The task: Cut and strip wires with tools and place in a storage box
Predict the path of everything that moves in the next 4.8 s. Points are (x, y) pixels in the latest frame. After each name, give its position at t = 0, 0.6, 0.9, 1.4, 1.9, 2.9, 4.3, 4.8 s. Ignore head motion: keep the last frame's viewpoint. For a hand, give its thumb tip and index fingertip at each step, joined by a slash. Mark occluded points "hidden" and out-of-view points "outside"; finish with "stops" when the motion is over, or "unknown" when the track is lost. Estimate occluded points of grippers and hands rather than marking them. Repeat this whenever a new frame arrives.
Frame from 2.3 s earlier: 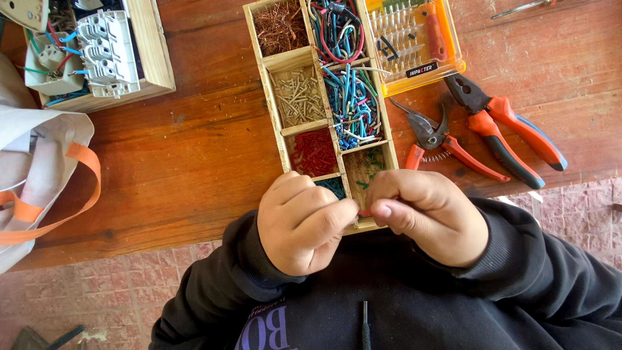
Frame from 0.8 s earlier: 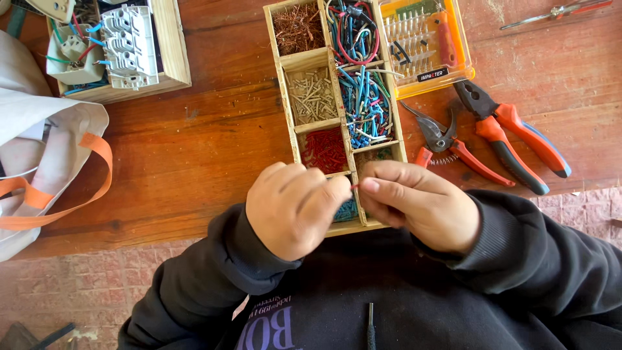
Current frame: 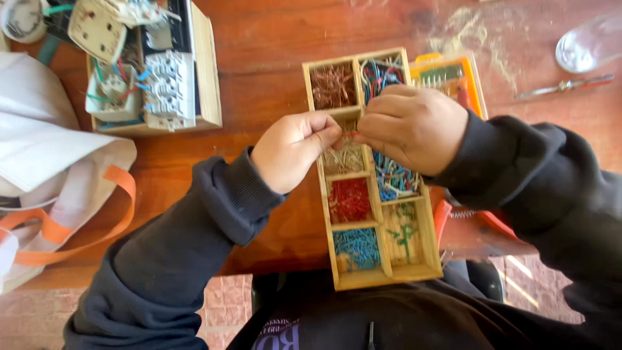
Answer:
red insulated copper wire: (348, 134) (335, 81) (334, 82) (335, 83) (330, 83) (330, 86) (333, 89) (324, 77)
left hand: (340, 127)/(339, 151) (322, 77)/(319, 97) (321, 79)/(317, 96) (319, 79)/(317, 95) (313, 79)/(311, 94) (312, 79)/(309, 100) (312, 80)/(312, 98) (299, 73)/(304, 87)
right hand: (354, 137)/(372, 135) (339, 84)/(355, 79) (340, 86)/(353, 82) (343, 87)/(361, 80) (339, 90)/(356, 82) (342, 90)/(359, 83) (352, 90)/(375, 84) (376, 74)/(392, 71)

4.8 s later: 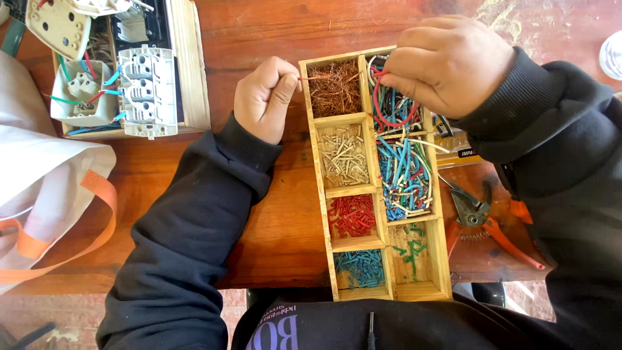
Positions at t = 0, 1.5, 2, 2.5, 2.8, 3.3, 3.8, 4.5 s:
red insulated copper wire: (321, 78) (338, 79) (334, 68) (333, 75) stops
left hand: (292, 74)/(297, 88) (343, 80)/(346, 81) (336, 73)/(335, 73) (345, 80)/(331, 82) (344, 81)/(345, 78) (334, 79)/(337, 78) (336, 83)/(339, 78) (325, 88)/(325, 84)
right hand: (382, 77)/(402, 72) (360, 84)/(387, 83) (370, 74)/(394, 75) (363, 78)/(384, 79) (360, 79)/(383, 81) (357, 81)/(382, 80) (353, 79)/(379, 80) (346, 82)/(361, 83)

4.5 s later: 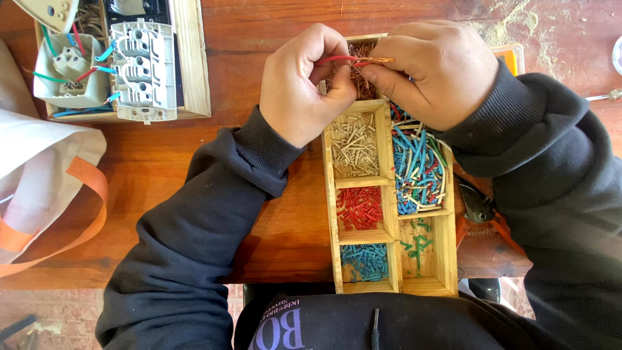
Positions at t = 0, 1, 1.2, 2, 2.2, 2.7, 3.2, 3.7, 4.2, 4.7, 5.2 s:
red insulated copper wire: (348, 58) (342, 65) (341, 63) (339, 63) (337, 64) (326, 90) (333, 121) (330, 96) (315, 62) (296, 54) (289, 49)
small piece of red insulation: hidden (411, 71) (430, 95) (397, 175) (376, 215) hidden hidden hidden hidden hidden hidden
left hand: (341, 74)/(342, 70) (336, 74)/(338, 69) (337, 74)/(338, 67) (340, 72)/(334, 71) (327, 69)/(334, 68) (332, 95)/(318, 102) (329, 129)/(331, 127) (321, 98)/(319, 103) (308, 68)/(305, 70) (284, 64)/(291, 64) (281, 62)/(293, 60)
right hand: (363, 68)/(377, 71) (421, 75)/(399, 76) (433, 99)/(406, 101) (398, 176)/(377, 165) (387, 212)/(367, 199) (394, 201)/(371, 190) (421, 181)/(423, 160) (360, 116)/(370, 81) (356, 58)/(359, 60) (366, 51)/(365, 52) (392, 54)/(381, 29)

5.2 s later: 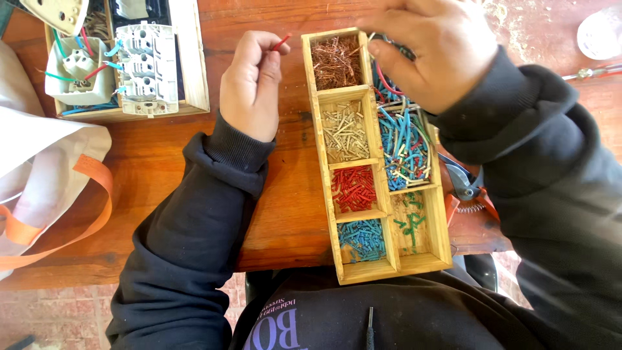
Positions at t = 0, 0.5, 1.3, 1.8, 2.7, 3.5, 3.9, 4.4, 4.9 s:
red insulated copper wire: (280, 43) (284, 57) (311, 71) (323, 82) (331, 107) (336, 51) (348, 29) (344, 26) (346, 23)
orange-handled pruning shears: (470, 192) (470, 192) (470, 192) (611, 196) (384, 138) (371, 101) (384, 76) (381, 74) (385, 78)
left hand: (273, 54)/(284, 53) (291, 71)/(302, 66) (320, 94)/(313, 87) (324, 101)/(320, 98) (325, 114)/(328, 113) (327, 74)/(319, 72) (351, 48)/(326, 65) (346, 45)/(327, 56) (339, 40)/(332, 55)
right hand: (373, 43)/(362, 22) (485, 188)/(493, 158) (442, 245)/(488, 178) outside/(547, 167) (401, 176)/(384, 109) (389, 133)/(380, 88) (401, 112)/(418, 100) (399, 112)/(419, 99) (403, 117)/(401, 95)

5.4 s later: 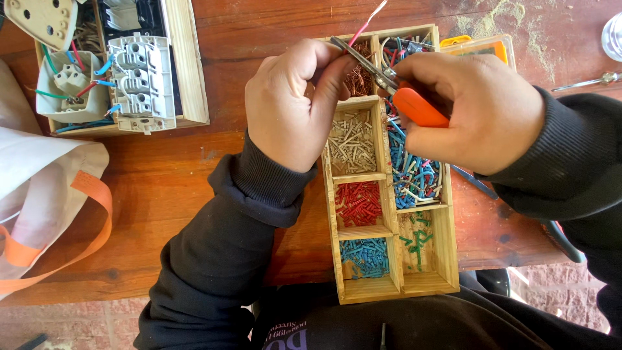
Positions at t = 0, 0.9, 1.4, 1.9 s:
red insulated copper wire: (356, 35) (353, 38) (350, 36) (340, 39)
orange-handled pruning shears: (397, 89) (395, 88) (394, 88) (387, 81)
left hand: (347, 58)/(342, 69) (342, 58)/(347, 58) (340, 60)/(334, 82) (331, 53)/(322, 58)
right hand: (415, 135)/(405, 101) (415, 132)/(397, 96) (420, 131)/(399, 102) (408, 128)/(393, 98)

